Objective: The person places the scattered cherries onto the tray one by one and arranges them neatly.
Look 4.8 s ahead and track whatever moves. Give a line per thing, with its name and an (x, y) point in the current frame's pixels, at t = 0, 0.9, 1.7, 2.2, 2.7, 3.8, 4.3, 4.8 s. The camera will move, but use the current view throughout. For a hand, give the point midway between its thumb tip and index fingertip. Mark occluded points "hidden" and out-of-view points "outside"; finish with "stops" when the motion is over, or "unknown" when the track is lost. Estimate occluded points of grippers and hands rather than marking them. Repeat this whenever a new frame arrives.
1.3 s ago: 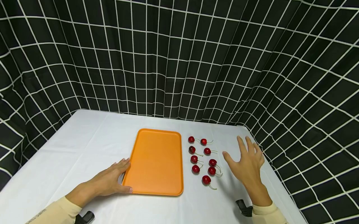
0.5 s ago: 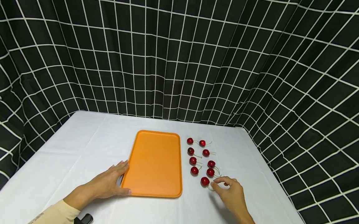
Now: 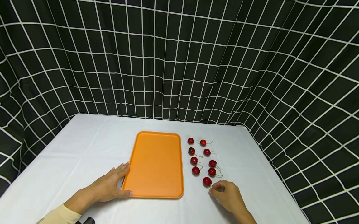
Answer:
red cherry with stem: (207, 182) (204, 171) (182, 142) (168, 135) (157, 129) (145, 133) stops
right hand: (214, 191) (213, 178) (191, 147) (176, 139) (166, 133) (153, 137) stops

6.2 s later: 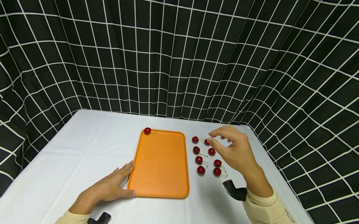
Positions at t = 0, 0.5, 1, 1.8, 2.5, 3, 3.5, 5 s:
red cherry with stem: (217, 172) (217, 172) (217, 172) (218, 172) (224, 167) (231, 156) (227, 146) (173, 124)
right hand: (213, 139) (233, 155) (231, 169) (227, 177) (232, 174) (240, 163) (235, 153) (183, 129)

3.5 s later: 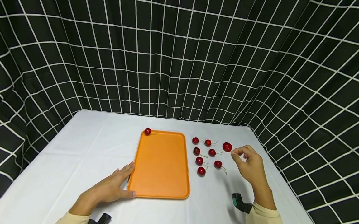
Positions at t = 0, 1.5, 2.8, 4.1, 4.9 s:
red cherry with stem: (227, 147) (174, 125) (147, 135) stops
right hand: (236, 154) (183, 129) (156, 138) (154, 141) (170, 129)

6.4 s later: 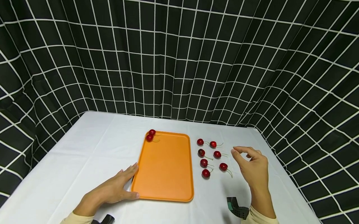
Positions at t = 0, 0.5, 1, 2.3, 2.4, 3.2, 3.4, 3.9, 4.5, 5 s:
red cherry with stem: (223, 167) (223, 167) (223, 167) (225, 159) (225, 157) (202, 133) (191, 129) (169, 128) (152, 134) (150, 141)
right hand: (238, 150) (240, 157) (235, 165) (233, 163) (233, 160) (211, 136) (201, 132) (178, 130) (161, 135) (158, 143)

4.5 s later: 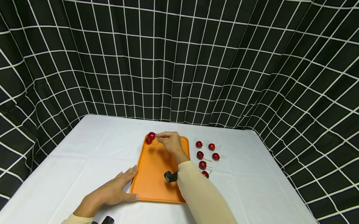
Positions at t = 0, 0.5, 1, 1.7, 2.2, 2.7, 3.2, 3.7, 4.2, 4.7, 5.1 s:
red cherry with stem: (151, 136) (149, 143) (148, 146) stops
right hand: (160, 137) (157, 145) (156, 146) (161, 143) (172, 136) (195, 135) (225, 136) (229, 141) (228, 150) (225, 155) (225, 157)

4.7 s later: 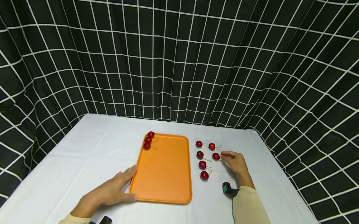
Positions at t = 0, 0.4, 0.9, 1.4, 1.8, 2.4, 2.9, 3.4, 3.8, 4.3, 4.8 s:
red cherry with stem: (216, 156) (216, 157) (222, 147) (225, 138) (216, 133) (177, 127) (158, 132) (146, 143) (145, 150) stops
right hand: (225, 155) (225, 157) (231, 148) (236, 139) (227, 134) (188, 128) (169, 133) (156, 143) (154, 150) (153, 151) (157, 146)

